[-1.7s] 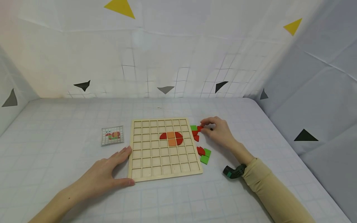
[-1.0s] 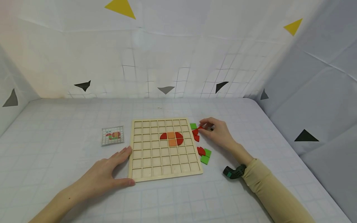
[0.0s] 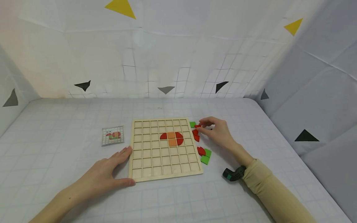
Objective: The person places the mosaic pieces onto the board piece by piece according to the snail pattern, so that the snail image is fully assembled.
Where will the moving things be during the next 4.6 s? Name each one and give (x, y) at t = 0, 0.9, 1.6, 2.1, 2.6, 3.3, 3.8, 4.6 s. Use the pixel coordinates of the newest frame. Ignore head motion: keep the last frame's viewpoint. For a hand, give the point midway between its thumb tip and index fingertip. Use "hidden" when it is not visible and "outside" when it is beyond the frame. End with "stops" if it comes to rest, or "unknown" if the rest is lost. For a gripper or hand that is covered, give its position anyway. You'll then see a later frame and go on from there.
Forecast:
red quarter-circle tile: (198, 126) (180, 134) (166, 139) (164, 142) stops
right hand: (202, 126) (185, 132) (170, 140) (168, 142) (167, 142) (172, 139) (200, 131) (204, 133)

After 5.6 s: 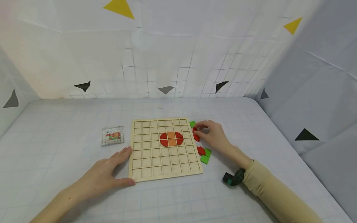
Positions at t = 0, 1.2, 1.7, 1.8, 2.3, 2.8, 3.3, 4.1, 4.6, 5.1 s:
red quarter-circle tile: (195, 130) (196, 129) (190, 138) (188, 140) (183, 147) (182, 149) stops
right hand: (198, 130) (199, 130) (193, 138) (192, 140) (186, 148) (185, 149) (184, 150) (197, 135) (200, 123) (198, 123)

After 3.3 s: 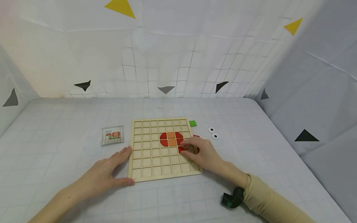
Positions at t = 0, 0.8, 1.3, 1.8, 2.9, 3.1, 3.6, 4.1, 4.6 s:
green square tile: (193, 123) (193, 123) (193, 123) (192, 124) (191, 127) (188, 130) (180, 140) (175, 145) (174, 149)
right hand: (184, 150) (197, 135) (200, 123) (198, 123) (197, 127) (194, 131) (186, 140) (181, 147) (179, 150)

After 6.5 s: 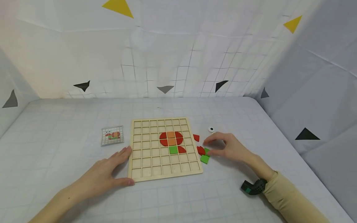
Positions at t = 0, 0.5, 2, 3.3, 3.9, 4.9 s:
green square tile: (207, 151) (207, 149) (197, 132) (166, 143) (164, 149) (164, 151)
right hand: (210, 149) (211, 149) (203, 133) (171, 144) (169, 150) (169, 151)

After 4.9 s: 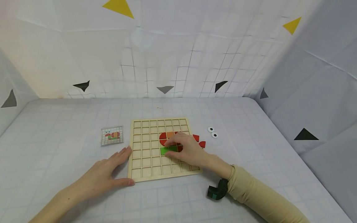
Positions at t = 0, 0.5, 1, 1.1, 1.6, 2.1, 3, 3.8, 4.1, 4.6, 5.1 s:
red quarter-circle tile: (196, 138) (196, 138) (196, 138) (196, 138) (196, 137) (197, 135) (167, 145) (155, 151) stops
right hand: (169, 152) (181, 146) (204, 138) (205, 138) (201, 138) (202, 136) (173, 146) (161, 152) (160, 152) (160, 152) (183, 148)

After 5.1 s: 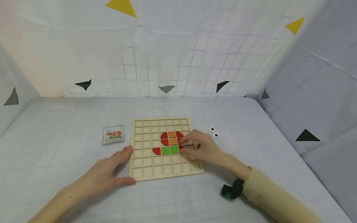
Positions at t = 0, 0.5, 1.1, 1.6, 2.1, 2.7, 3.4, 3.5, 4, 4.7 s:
green square tile: hidden (204, 159) (207, 152) (208, 151) (208, 149) (208, 145) (206, 144) (204, 143) (183, 142) (160, 142)
right hand: (184, 148) (207, 156) (210, 153) (211, 152) (210, 150) (208, 146) (210, 145) (207, 144) (186, 142) (163, 141)

